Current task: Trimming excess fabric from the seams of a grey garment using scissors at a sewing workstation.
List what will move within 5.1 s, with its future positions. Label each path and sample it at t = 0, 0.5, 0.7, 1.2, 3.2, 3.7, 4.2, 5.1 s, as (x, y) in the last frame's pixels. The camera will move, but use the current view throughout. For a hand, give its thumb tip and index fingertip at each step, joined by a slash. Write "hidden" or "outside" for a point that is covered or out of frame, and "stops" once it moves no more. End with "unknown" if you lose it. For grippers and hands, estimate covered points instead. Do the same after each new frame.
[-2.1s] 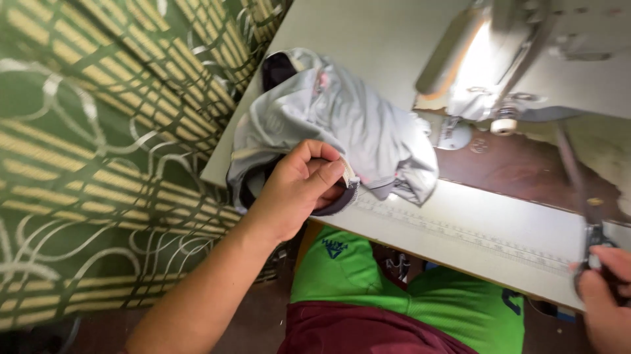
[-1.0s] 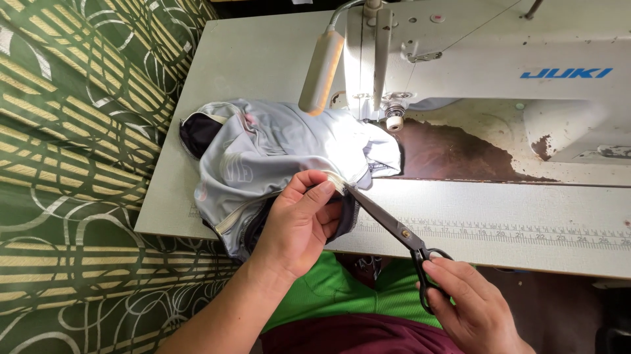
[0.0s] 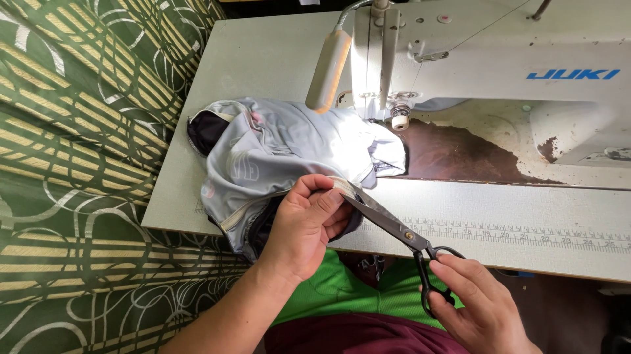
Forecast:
grey garment with dark trim: (290, 155) (291, 157) (291, 157) (290, 156) (268, 157) (252, 186) (240, 187) (246, 171)
black-handled tailor's scissors: (409, 235) (407, 235) (407, 235) (413, 233) (529, 161) (535, 160) (541, 158) (413, 237)
left hand: (337, 194)/(327, 188) (337, 194)/(328, 187) (337, 194)/(326, 187) (335, 192)/(326, 186) (256, 84)/(254, 89) (269, 249)/(254, 272) (258, 217)/(261, 248) (350, 212)/(361, 206)
right hand: (431, 290)/(433, 265) (429, 290)/(429, 267) (429, 289)/(429, 268) (435, 290)/(431, 270) (540, 217)/(545, 187) unknown

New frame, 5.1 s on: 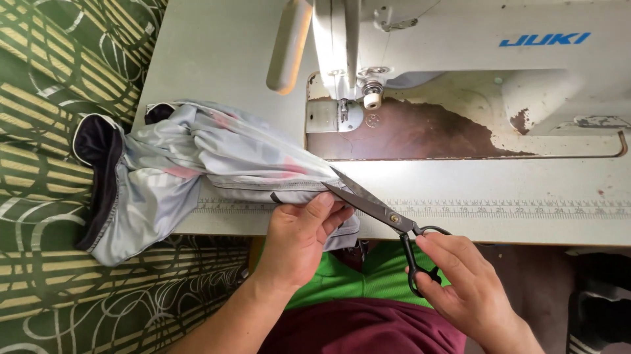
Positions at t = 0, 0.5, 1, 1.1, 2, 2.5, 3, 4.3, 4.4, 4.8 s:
black-handled tailor's scissors: (393, 217) (386, 215) (405, 214) (387, 221) (381, 219) (389, 212) (464, 168) (400, 216) (398, 211) (410, 211)
left hand: (327, 198)/(338, 190) (323, 197)/(333, 189) (290, 194)/(307, 179) (284, 193)/(303, 183) (287, 197)/(305, 198) (288, 194)/(309, 194) unknown
right hand: (417, 271)/(420, 242) (414, 268)/(409, 242) (419, 270)/(426, 244) (410, 276)/(412, 246) (413, 266)/(406, 242) (419, 264)/(413, 242) (471, 229)/(480, 204) (438, 277)/(428, 238) (435, 272)/(427, 230) (438, 274)/(439, 229)

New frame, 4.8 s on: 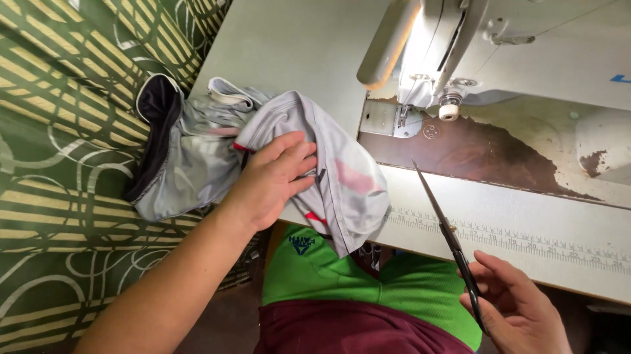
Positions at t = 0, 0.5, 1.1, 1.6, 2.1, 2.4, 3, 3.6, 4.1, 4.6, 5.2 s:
grey garment with dark trim: (261, 138) (259, 154) (264, 153) (265, 152) (266, 154) (267, 154) (266, 155) (267, 155) stops
black-handled tailor's scissors: (449, 232) (410, 265) (395, 262) (399, 261) (398, 262) (399, 263) (399, 264) (398, 263) (402, 265) (398, 261) (400, 260)
left hand: (303, 145)/(304, 135) (332, 198)/(320, 193) (331, 210)/(331, 193) (348, 226)/(349, 200) (354, 234)/(347, 221) (358, 235)/(351, 221) (359, 236)/(352, 217) (349, 225)/(339, 197) (345, 215)/(346, 212) (350, 224)/(345, 218) (341, 207)/(349, 192)
right hand: (466, 302)/(476, 257) (437, 329)/(434, 274) (416, 326)/(413, 278) (416, 328)/(419, 282) (414, 329)/(418, 282) (416, 329)/(420, 284) (418, 330)/(416, 291) (414, 328)/(420, 285) (416, 334)/(424, 287) (413, 328)/(421, 281) (419, 329)/(418, 289)

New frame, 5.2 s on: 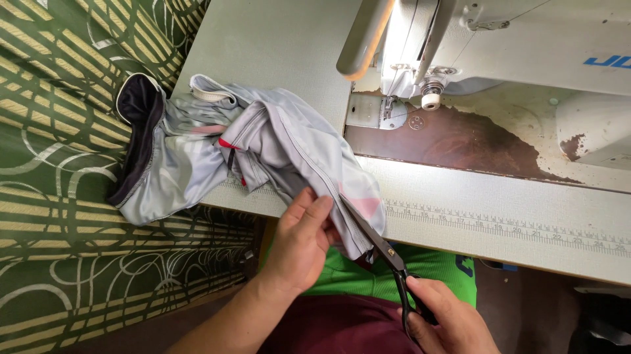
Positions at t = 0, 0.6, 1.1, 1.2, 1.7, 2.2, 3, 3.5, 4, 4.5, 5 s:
black-handled tailor's scissors: (390, 252) (383, 243) (384, 240) (384, 239) (385, 244) (381, 232) (383, 236) (379, 232) (381, 228) (382, 230) (377, 226)
left hand: (329, 201)/(336, 185) (333, 205)/(332, 191) (336, 207)/(333, 192) (336, 207)/(332, 192) (321, 188)/(322, 170) (330, 202)/(326, 185) (318, 187)/(321, 165) (325, 196)/(323, 178) (325, 196)/(323, 177) (318, 185)/(319, 170) (324, 195)/(323, 178)
right hand: (411, 318)/(409, 279) (402, 308)/(406, 264) (405, 303)/(405, 263) (405, 303)/(404, 264) (407, 305)/(403, 267) (401, 295)/(402, 254) (407, 297)/(412, 262) (399, 294)/(408, 251) (402, 288)/(405, 256) (400, 289)/(404, 253) (395, 284)/(403, 247)

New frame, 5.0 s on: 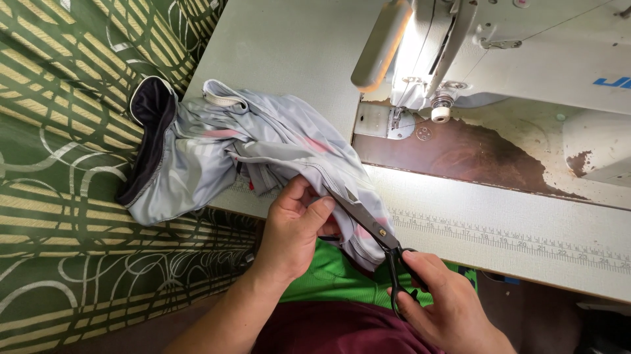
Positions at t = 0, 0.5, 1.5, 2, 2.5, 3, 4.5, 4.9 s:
black-handled tailor's scissors: (382, 233) (384, 237) (368, 228) (370, 225) (366, 222) (367, 220) (384, 248) (383, 260)
left hand: (330, 201)/(330, 184) (303, 177)/(311, 161) (300, 188)/(305, 172) (301, 188)/(306, 174) (312, 194)/(319, 178) (301, 189)/(306, 172) (287, 199)/(314, 224) (296, 157)/(271, 192)
right hand: (398, 292)/(407, 255) (406, 296)/(405, 266) (388, 285)/(393, 249) (397, 282)/(392, 254) (390, 282)/(390, 243) (395, 279)/(389, 251) (410, 308)/(412, 275) (409, 314)/(408, 285)

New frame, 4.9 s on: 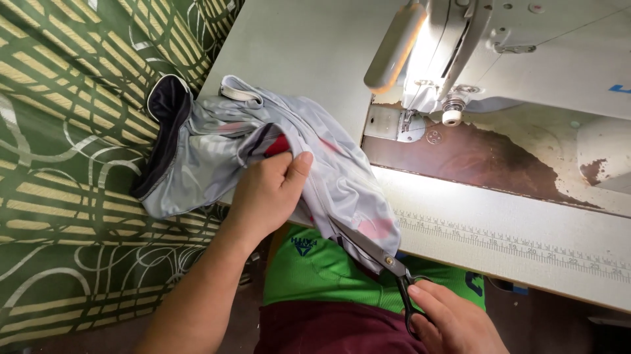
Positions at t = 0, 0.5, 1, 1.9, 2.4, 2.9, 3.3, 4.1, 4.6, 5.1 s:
black-handled tailor's scissors: (389, 262) (391, 232) (383, 235) (383, 235) (378, 224) (381, 221) (382, 224) (379, 225) stops
left hand: (307, 156)/(281, 189) (311, 152)/(321, 153) (317, 164)/(314, 121) (321, 179)/(321, 134) (333, 190)/(325, 147) (337, 195)/(322, 149) (330, 192)/(325, 154) (319, 183)/(321, 160) (315, 187)/(317, 164) (318, 190)/(321, 167)
right hand: (414, 317)/(414, 288) (410, 293)/(414, 261) (403, 298)/(406, 260) (402, 299)/(404, 260) (391, 289)/(399, 249) (392, 284)/(403, 248) (400, 287)/(400, 256) (394, 285)/(403, 248) stops

